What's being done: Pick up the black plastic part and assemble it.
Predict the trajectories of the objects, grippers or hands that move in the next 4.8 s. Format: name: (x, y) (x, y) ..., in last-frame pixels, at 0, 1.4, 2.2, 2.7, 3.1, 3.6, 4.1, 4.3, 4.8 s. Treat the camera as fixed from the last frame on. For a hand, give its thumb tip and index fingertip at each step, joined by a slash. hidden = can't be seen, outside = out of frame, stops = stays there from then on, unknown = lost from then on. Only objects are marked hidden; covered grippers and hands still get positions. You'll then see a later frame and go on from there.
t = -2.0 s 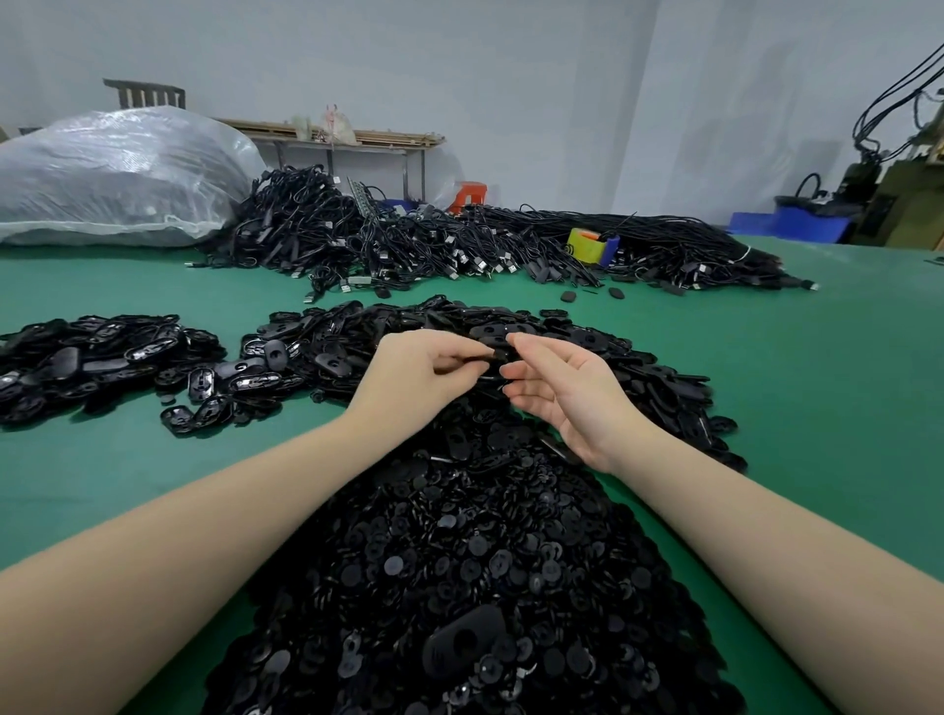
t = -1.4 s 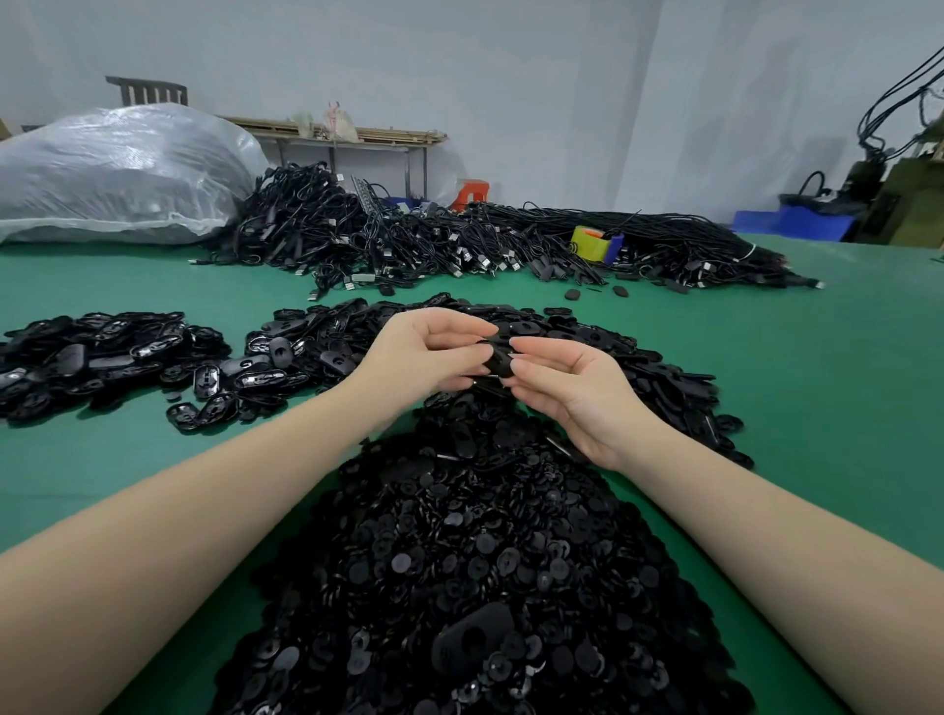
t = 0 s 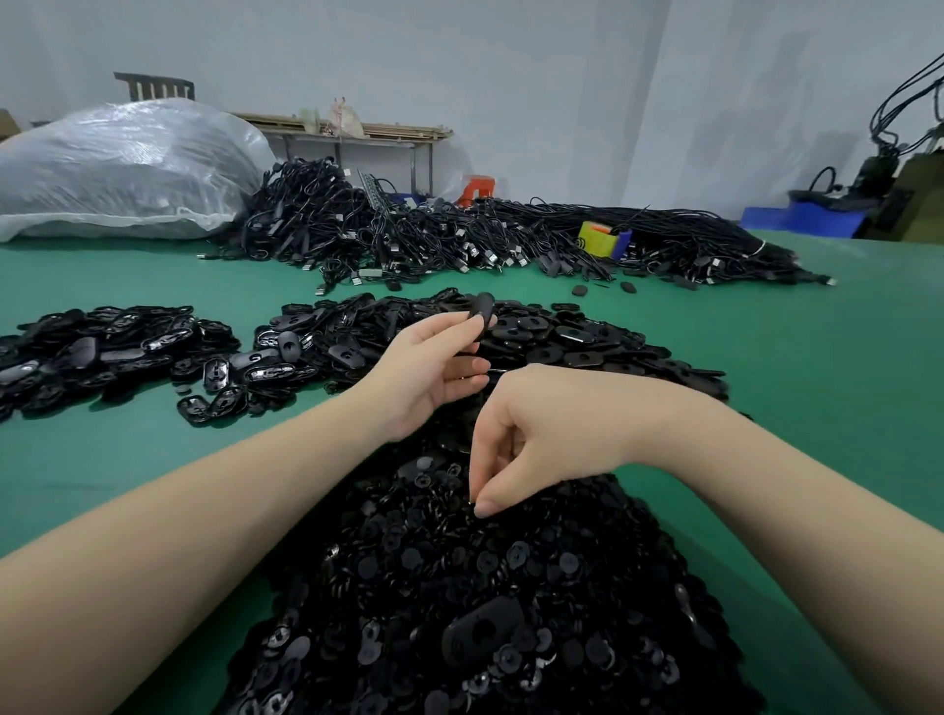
black oval plastic shell: (482, 310) (507, 336) (508, 352) stops
small round black button: (472, 506) (521, 342) hidden hidden hidden hidden hidden hidden hidden
left hand: (483, 317)/(494, 318) (496, 355)/(507, 339) (513, 358)/(518, 345) (505, 349)/(516, 350) (504, 351)/(512, 357) (502, 355)/(506, 339) stops
right hand: (463, 504)/(463, 497) (521, 352)/(519, 329) (512, 344)/(516, 339) (514, 349)/(506, 338) (515, 362)/(510, 348) (515, 362)/(513, 350) stops

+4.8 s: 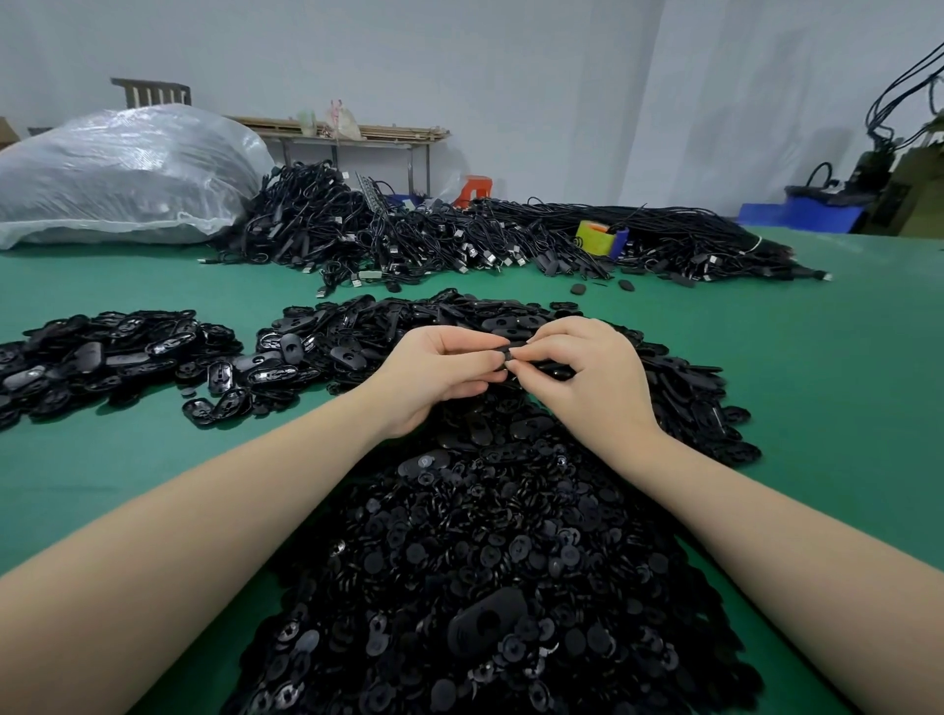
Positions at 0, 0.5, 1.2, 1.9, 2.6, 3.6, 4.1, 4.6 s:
left hand: (501, 357)/(509, 343) (495, 351)/(508, 339) (500, 370)/(515, 356) stops

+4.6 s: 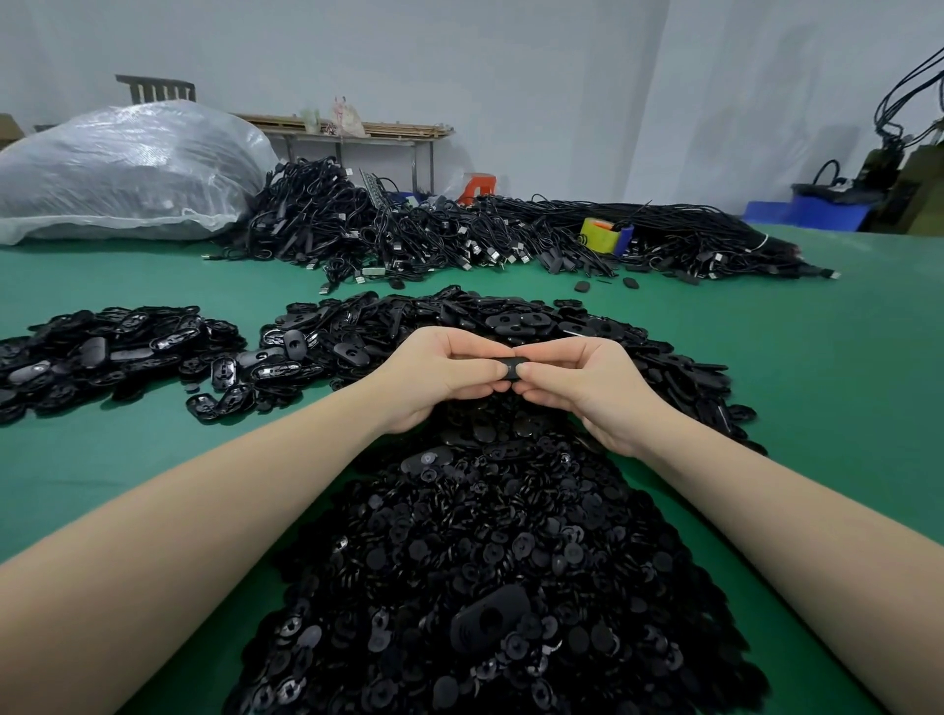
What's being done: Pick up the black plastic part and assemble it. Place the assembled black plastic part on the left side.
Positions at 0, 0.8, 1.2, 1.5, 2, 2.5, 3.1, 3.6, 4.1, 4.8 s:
black oval plastic shell: (510, 367) (511, 363) (481, 338) (499, 348) (485, 332) hidden hidden hidden hidden hidden
black oval plastic shell: hidden hidden hidden hidden hidden hidden hidden hidden (475, 393) (501, 357)
left hand: (506, 370)/(522, 357) (509, 366)/(519, 349) (484, 342)/(487, 326) (497, 346)/(508, 338) (473, 337)/(487, 321) (176, 308)/(184, 277) (376, 359)/(377, 347) (507, 392)/(457, 387) (483, 374)/(478, 389) (501, 365)/(492, 367)
right hand: (517, 372)/(511, 353) (525, 361)/(510, 347) (534, 330)/(523, 328) (524, 336)/(524, 322) (531, 336)/(526, 334) (540, 328)/(527, 338) (535, 334)/(520, 344) (534, 336)/(520, 345) stops

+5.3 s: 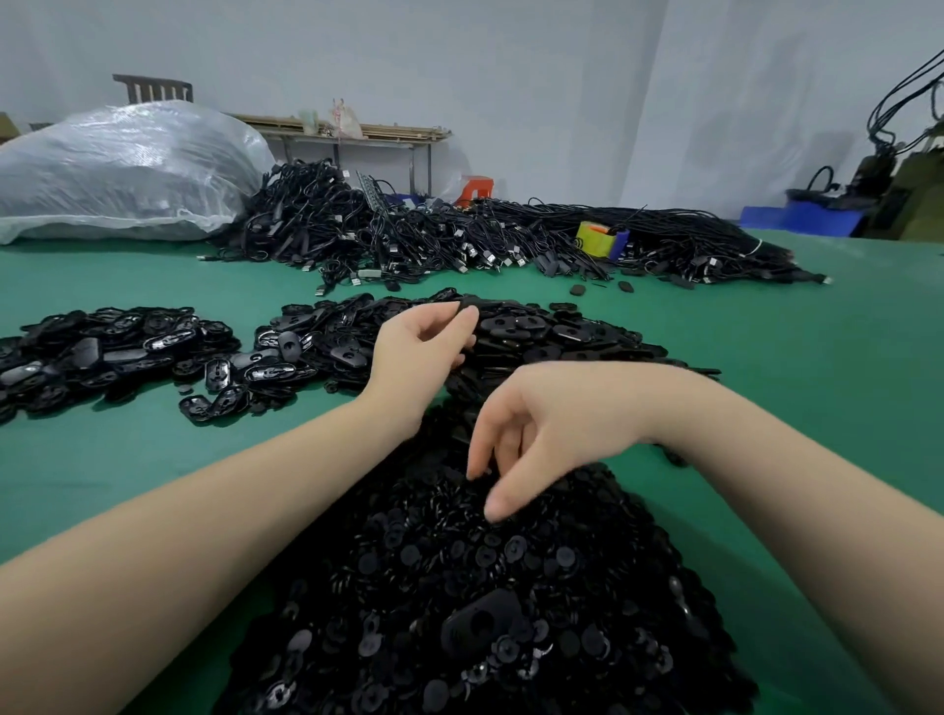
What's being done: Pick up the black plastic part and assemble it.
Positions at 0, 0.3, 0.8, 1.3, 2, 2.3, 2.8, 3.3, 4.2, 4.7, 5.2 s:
black oval plastic shell: (468, 305) (472, 312) (487, 330) (472, 346) (497, 335) (504, 339) (502, 345) (508, 353) stops
small round black button: hidden (474, 497) (476, 478) (526, 338) (520, 337) hidden hidden hidden hidden hidden hidden
left hand: (470, 310)/(472, 308) (468, 317)/(468, 302) (472, 341)/(483, 317) (474, 340)/(483, 303) (481, 341)/(489, 320) (483, 344)/(504, 329) (485, 347)/(504, 332) (503, 341)/(514, 338) (501, 345)/(513, 351) (500, 354)/(508, 337) (500, 348)/(509, 340)
right hand: (475, 502)/(469, 476) (466, 490)/(467, 486) (473, 469)/(478, 474) (530, 345)/(524, 343) (531, 341)/(518, 330) (530, 345)/(521, 330) (530, 348)/(512, 334) (525, 351)/(506, 335) (516, 359)/(512, 348) stops

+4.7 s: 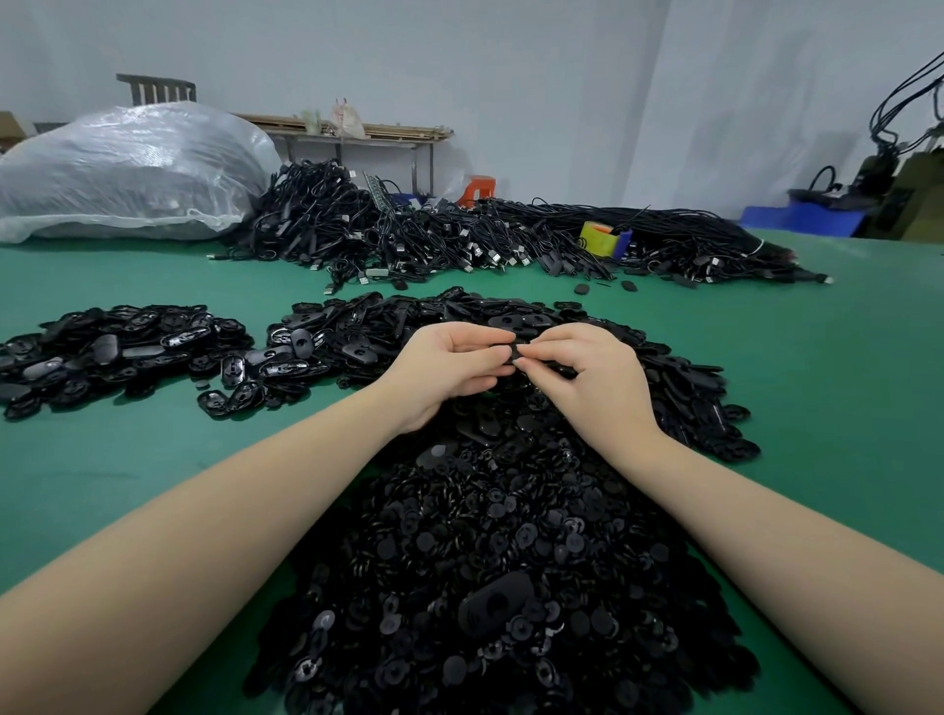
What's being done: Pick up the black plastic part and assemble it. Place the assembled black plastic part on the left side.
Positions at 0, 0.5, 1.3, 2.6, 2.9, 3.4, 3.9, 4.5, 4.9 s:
black oval plastic shell: (513, 352) (514, 352) (513, 352) (519, 359) (520, 360) (519, 362) (518, 365) (381, 252) hidden
left hand: (507, 350)/(515, 334) (507, 345)/(516, 337) (511, 349)/(519, 339) (508, 361)/(516, 346) (511, 364)/(520, 348) (512, 367)/(524, 352) (512, 373)/(524, 358) (372, 264)/(376, 241) (225, 312)/(209, 294)
right hand: (524, 359)/(522, 348) (523, 361)/(522, 351) (524, 357)/(519, 348) (519, 365)/(520, 353) (519, 367)/(520, 358) (520, 370)/(523, 360) (518, 373)/(523, 363) (559, 315)/(531, 332) (556, 315)/(528, 334)

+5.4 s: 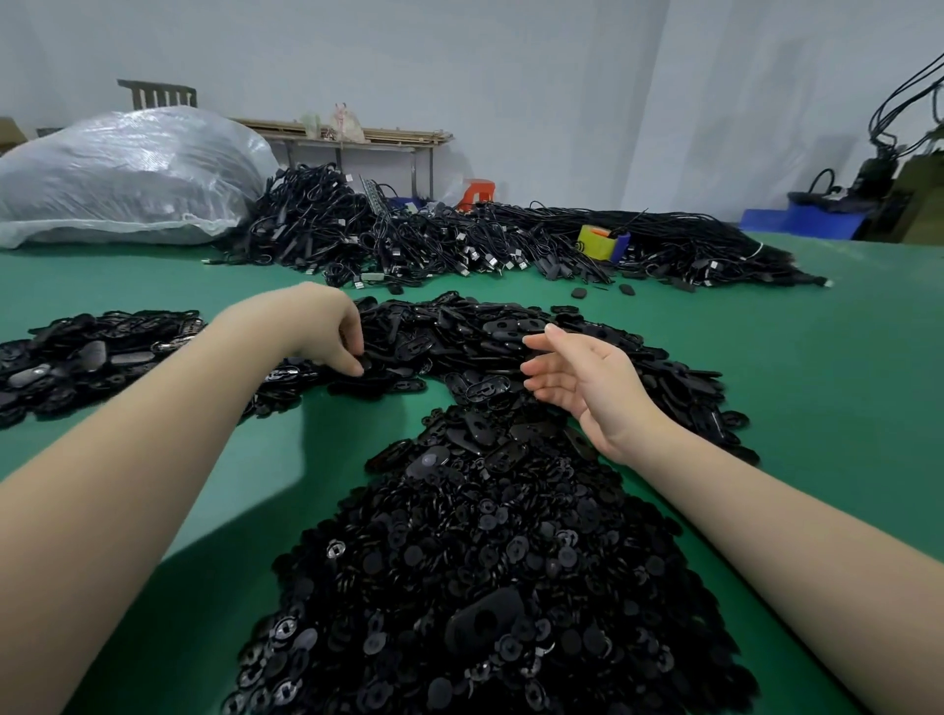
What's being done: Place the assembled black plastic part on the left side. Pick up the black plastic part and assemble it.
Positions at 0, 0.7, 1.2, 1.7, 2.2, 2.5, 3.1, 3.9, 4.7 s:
black oval plastic shell: hidden (425, 320) (523, 368) (491, 324) (496, 324) (486, 329) (505, 329) (498, 329) (508, 353)
small round black button: hidden hidden hidden hidden (478, 505) (493, 324) (530, 339) (538, 335) hidden
left hand: (363, 375)/(354, 356) (408, 337)/(418, 319) (510, 371)/(524, 354) (489, 343)/(496, 321) (486, 341)/(498, 319) (479, 343)/(489, 320) (492, 335)/(497, 318) (488, 340)/(494, 321) (498, 354)/(510, 338)
right hand: (545, 326)/(521, 342) (543, 329)/(521, 342) (557, 322)/(546, 343) (482, 364)/(475, 364) (473, 501)/(470, 497) (496, 322)/(495, 328) (537, 344)/(530, 332) (539, 342)/(538, 327) (527, 353)/(511, 339)

